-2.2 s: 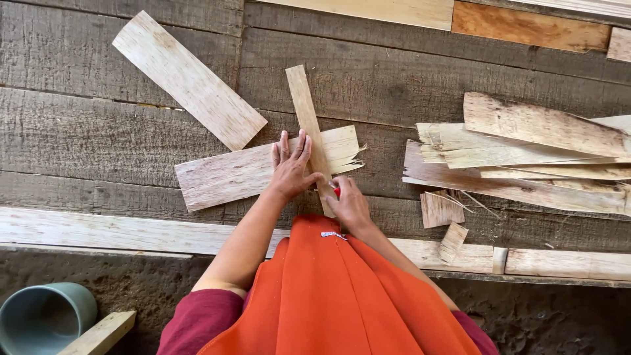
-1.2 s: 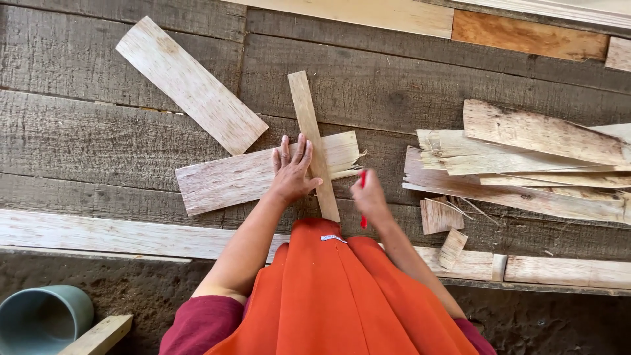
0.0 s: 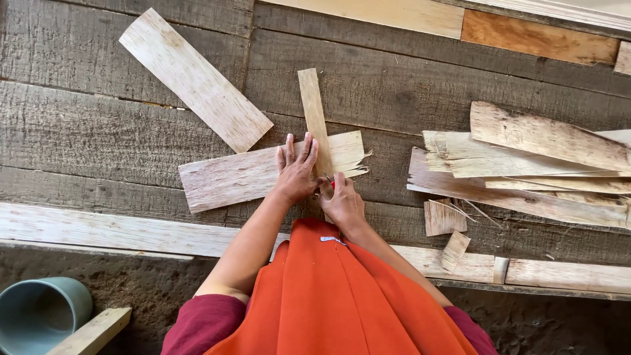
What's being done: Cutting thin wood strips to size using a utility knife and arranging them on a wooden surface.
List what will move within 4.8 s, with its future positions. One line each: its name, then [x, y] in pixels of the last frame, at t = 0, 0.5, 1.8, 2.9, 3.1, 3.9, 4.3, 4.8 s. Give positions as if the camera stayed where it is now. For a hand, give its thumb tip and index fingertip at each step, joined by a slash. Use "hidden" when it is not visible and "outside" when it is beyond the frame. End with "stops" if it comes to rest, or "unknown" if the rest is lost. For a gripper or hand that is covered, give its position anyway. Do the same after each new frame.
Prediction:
red utility knife: [333, 185] [348, 181] [358, 183] [339, 177] [340, 185] [346, 176] [339, 169] [344, 188]
right hand: [320, 196]/[334, 182] [332, 187]/[344, 175] [347, 170]/[357, 164] [329, 165]/[332, 159] [330, 175]/[336, 170] [338, 174]/[345, 171] [330, 156]/[336, 154] [333, 181]/[340, 173]

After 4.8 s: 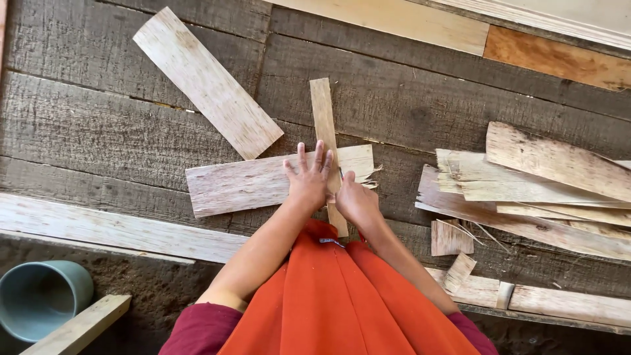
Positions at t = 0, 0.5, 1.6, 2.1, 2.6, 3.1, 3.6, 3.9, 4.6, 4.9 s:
red utility knife: [350, 202] [352, 216] [351, 204] [353, 213] [347, 180] [349, 204] [370, 208] [383, 218] stops
narrow wooden straightedge: [328, 158] [329, 157] [329, 158] [329, 157] [328, 158] [328, 158] [329, 157] [325, 158] [354, 149] [354, 149]
pale wood veneer strip: [276, 181] [276, 181] [277, 181] [276, 181] [276, 182] [276, 181] [275, 181] [273, 178] [256, 154] [222, 98]
left hand: [331, 199]/[330, 155] [334, 201]/[329, 155] [330, 200]/[329, 156] [332, 200]/[329, 155] [333, 202]/[328, 155] [333, 203]/[328, 156] [333, 202]/[328, 156] [325, 192]/[318, 151] [332, 172]/[331, 162] [329, 184]/[336, 172]
right hand: [339, 193]/[347, 185] [354, 220]/[356, 214] [342, 193]/[348, 187] [353, 217]/[357, 213] [338, 164]/[344, 161] [341, 197]/[348, 191] [364, 215]/[369, 211] [320, 209]/[342, 189] [332, 187]/[334, 180] [325, 188]/[321, 183]

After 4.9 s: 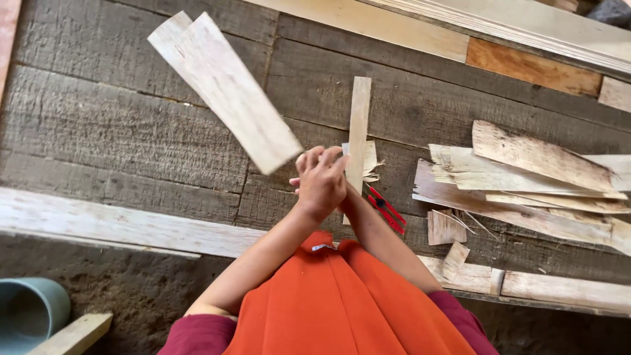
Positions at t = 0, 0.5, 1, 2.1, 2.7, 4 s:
narrow wooden straightedge: [357, 149] [357, 149] [357, 149] [357, 149] [357, 149] [380, 140]
wood veneer strip with dark-stained side: [542, 156] [542, 156] [542, 156] [529, 111] [369, 153] [296, 155]
left hand: [342, 171]/[348, 159] [403, 188]/[406, 175] [482, 174]/[490, 166] [432, 134]/[435, 135] [376, 141]/[366, 142] [300, 126]/[293, 139]
right hand: [337, 176]/[333, 171] [392, 183]/[389, 182] [465, 183]/[474, 173] [465, 165]/[465, 166] [377, 176]/[384, 167] [377, 180]/[389, 176]

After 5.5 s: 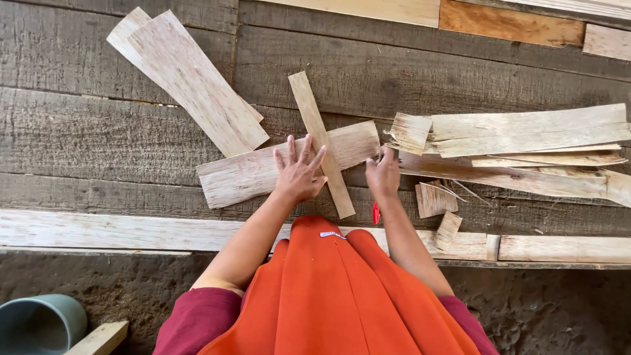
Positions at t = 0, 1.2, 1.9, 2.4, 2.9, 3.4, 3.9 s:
red utility knife: [378, 192] [351, 197] [355, 203] [367, 200] [353, 200] [360, 192] [377, 184]
right hand: [366, 164]/[377, 154] [333, 186]/[345, 177] [326, 191]/[342, 169] [351, 179]/[363, 167] [332, 187]/[345, 182] [348, 182]/[355, 173] [372, 169]/[374, 166]

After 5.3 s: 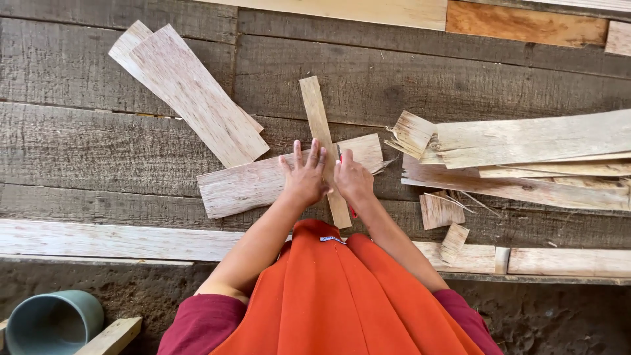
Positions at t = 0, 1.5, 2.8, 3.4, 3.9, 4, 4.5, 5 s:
red utility knife: [346, 182] [357, 191] [353, 203] [352, 185] [350, 193] [351, 197] [353, 183] [351, 184]
right hand: [337, 163]/[344, 163] [350, 181]/[356, 182] [351, 197]/[353, 197] [333, 158]/[338, 157] [344, 182]/[347, 180] [346, 187]/[348, 186] [339, 161]/[345, 162] [330, 164]/[335, 164]

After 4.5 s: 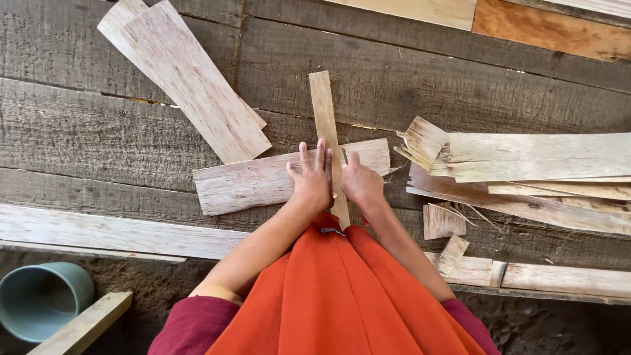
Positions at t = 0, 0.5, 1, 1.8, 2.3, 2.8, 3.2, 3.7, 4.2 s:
red utility knife: [355, 189] [354, 193] [353, 210] [359, 211] [359, 211] [351, 214] [350, 211] stops
wood veneer strip with dark-stained side: [292, 177] [292, 176] [293, 175] [264, 182] stops
right hand: [343, 166]/[348, 166] [334, 171]/[339, 169] [350, 211]/[355, 203] [356, 208]/[360, 208] [354, 208]/[357, 209] [345, 208]/[350, 211] stops

